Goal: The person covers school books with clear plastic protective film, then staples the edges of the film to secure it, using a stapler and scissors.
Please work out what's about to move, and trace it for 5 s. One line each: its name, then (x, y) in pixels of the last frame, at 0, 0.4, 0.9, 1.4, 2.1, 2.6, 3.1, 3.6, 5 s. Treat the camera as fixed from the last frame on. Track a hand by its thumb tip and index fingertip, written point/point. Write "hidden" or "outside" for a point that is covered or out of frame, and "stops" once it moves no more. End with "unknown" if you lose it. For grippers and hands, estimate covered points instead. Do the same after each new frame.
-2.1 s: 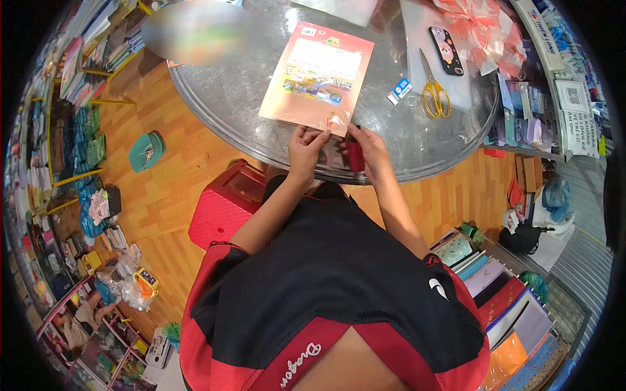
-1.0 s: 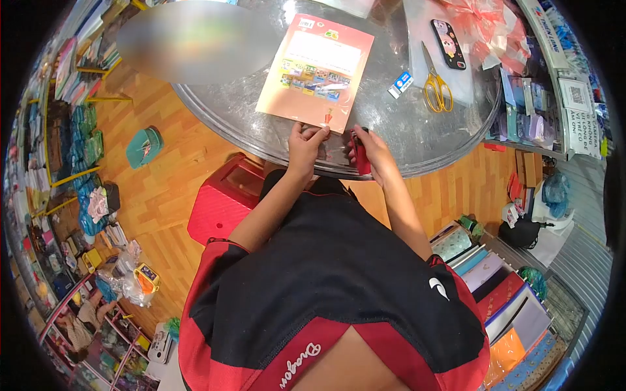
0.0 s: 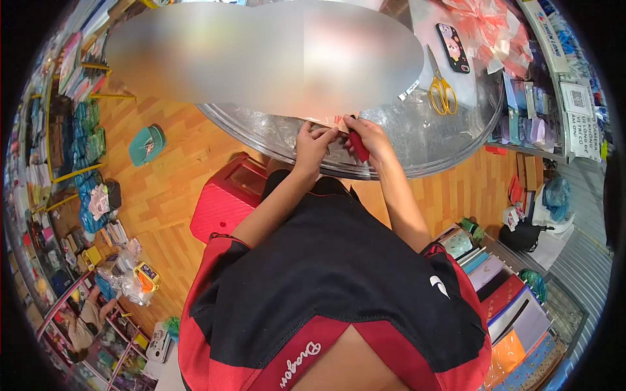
orange Am Nhac music book: (323, 113) (295, 111) (296, 82) (305, 93) (311, 78) (313, 77) (319, 74) (309, 90) outside
red stapler: (358, 144) (396, 138) (392, 136) (396, 141) (401, 147) stops
left hand: (336, 128)/(327, 122) (352, 115)/(339, 99) (334, 101)/(336, 82) (280, 10)/outside (288, 73)/(280, 48) (290, 112)/(295, 85) (293, 105)/(302, 83) (262, 64)/(261, 60) unknown
right hand: (345, 119)/(344, 127) (387, 136)/(403, 127) (384, 140)/(404, 126) (347, 90)/(354, 71) (286, 98)/(312, 75) (277, 50)/(283, 31) (306, 31)/(327, 15) (314, 61)/(333, 50) (319, 132)/(341, 131)

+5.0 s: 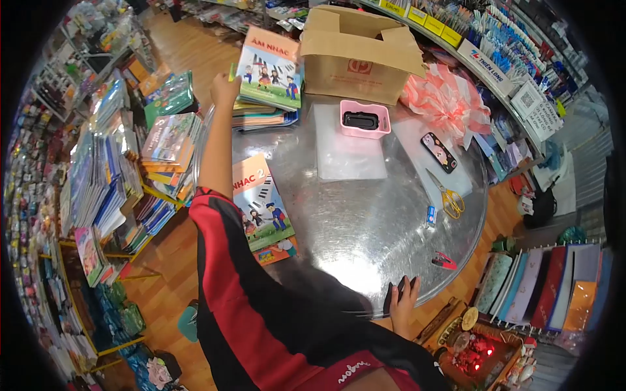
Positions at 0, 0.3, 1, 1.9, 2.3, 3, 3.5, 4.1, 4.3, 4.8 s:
orange Am Nhac music book: (270, 67) (272, 81) stops
yellow-handled scissors: (448, 197) (448, 197) (448, 197) (445, 194) (440, 198) (394, 171) (364, 154) (344, 152) stops
clear plastic film sheet: (432, 162) (432, 162) (432, 162) (432, 162) (432, 162) (432, 162) (432, 162) (432, 166) (433, 168) (431, 213)
left hand: (241, 76)/(229, 74) (207, 77)/(208, 78) unknown
right hand: (396, 289)/(408, 280) (472, 281)/(484, 274) unknown

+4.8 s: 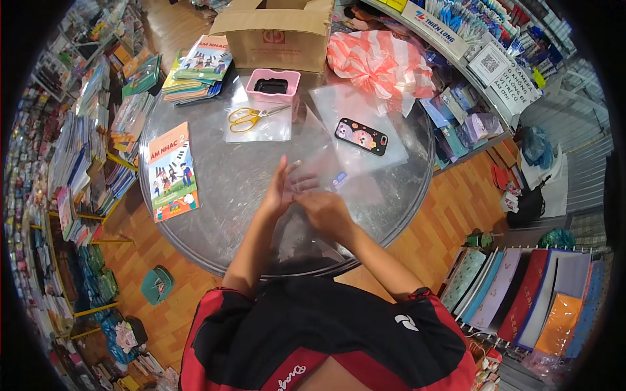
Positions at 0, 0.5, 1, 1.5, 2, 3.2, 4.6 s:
clear plastic film sheet: (328, 176) (298, 207) (260, 222) (241, 218) (207, 231) (239, 232) (268, 217)
left hand: (293, 163)/(304, 163) (246, 214)/(249, 207) (219, 209)/(219, 216) (210, 199)/(210, 206) (176, 213)/(179, 216) (228, 240)/(223, 242) (234, 262)/(227, 263)
right hand: (307, 207)/(296, 197) (346, 154)/(348, 141) (285, 195)/(291, 176) (270, 235)/(269, 234) (225, 239)/(223, 241) (222, 221)/(232, 200) (281, 167)/(285, 169)

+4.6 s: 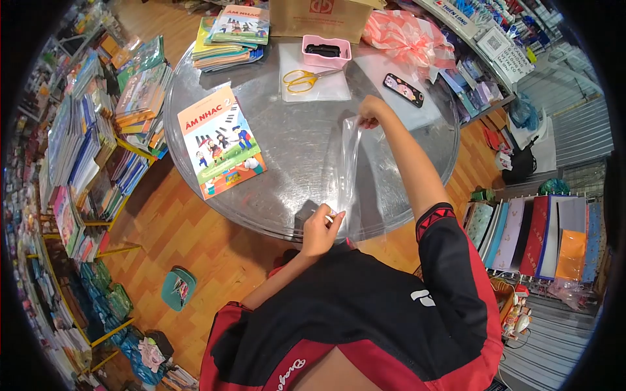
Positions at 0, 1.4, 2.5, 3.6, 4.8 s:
clear plastic film sheet: (345, 171) (350, 141) (344, 137) (337, 147) (321, 149)
left hand: (342, 214)/(330, 218) (368, 190)/(363, 182) (295, 186)/(295, 185) (252, 180)/(257, 188) (276, 100)/(270, 104)
right hand: (354, 122)/(358, 124) (339, 68)/(337, 69) (395, 73)/(389, 76) (429, 107)/(425, 105) (364, 195)/(371, 175)

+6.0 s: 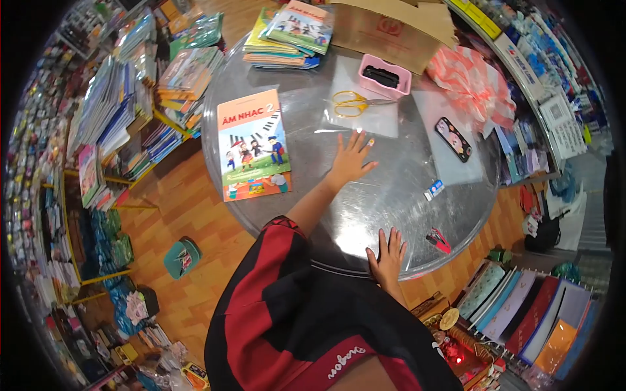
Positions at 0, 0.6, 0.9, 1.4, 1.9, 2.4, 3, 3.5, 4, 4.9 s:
orange Am Nhac music book: (252, 138) (252, 138) (252, 138) (250, 137) (245, 141) (316, 148) (368, 227) (360, 222) stops
clear plastic film sheet: (357, 200) (355, 186) (359, 182) stops
left hand: (376, 162)/(371, 140) (333, 178)/(326, 156) (331, 176)/(324, 150) (229, 164)/(209, 163) (213, 171)/(214, 178) (228, 174)/(237, 171) (347, 199)/(339, 186) (360, 229)/(355, 199) stops
right hand: (368, 250)/(382, 231) (320, 245)/(315, 224) (316, 246)/(312, 227) (310, 248)/(304, 230) unknown

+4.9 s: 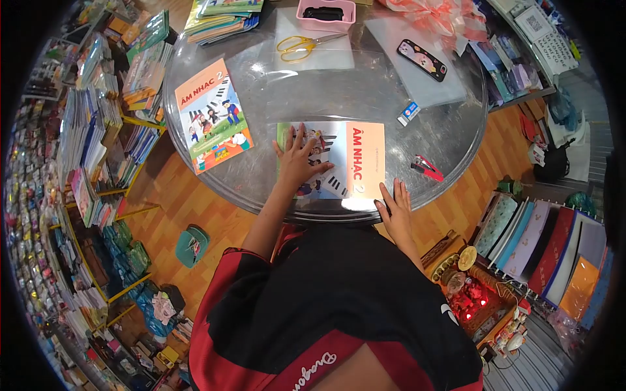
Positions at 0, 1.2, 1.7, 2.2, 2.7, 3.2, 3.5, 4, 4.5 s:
orange Am Nhac music book: (331, 160) (335, 160) (335, 160) (335, 160) (330, 161) (327, 144) stops
clear plastic film sheet: (326, 122) (334, 120) (339, 138) (327, 165) (330, 164) (329, 151) (329, 150) (326, 148) (323, 142)
left hand: (329, 167)/(316, 137) (333, 59)/(329, 42) (330, 130)/(332, 126) (330, 205)/(336, 193) (334, 210)/(339, 196) (338, 194)/(335, 178) (336, 195)/(334, 178) (337, 189)/(336, 172) (334, 187)/(328, 163)

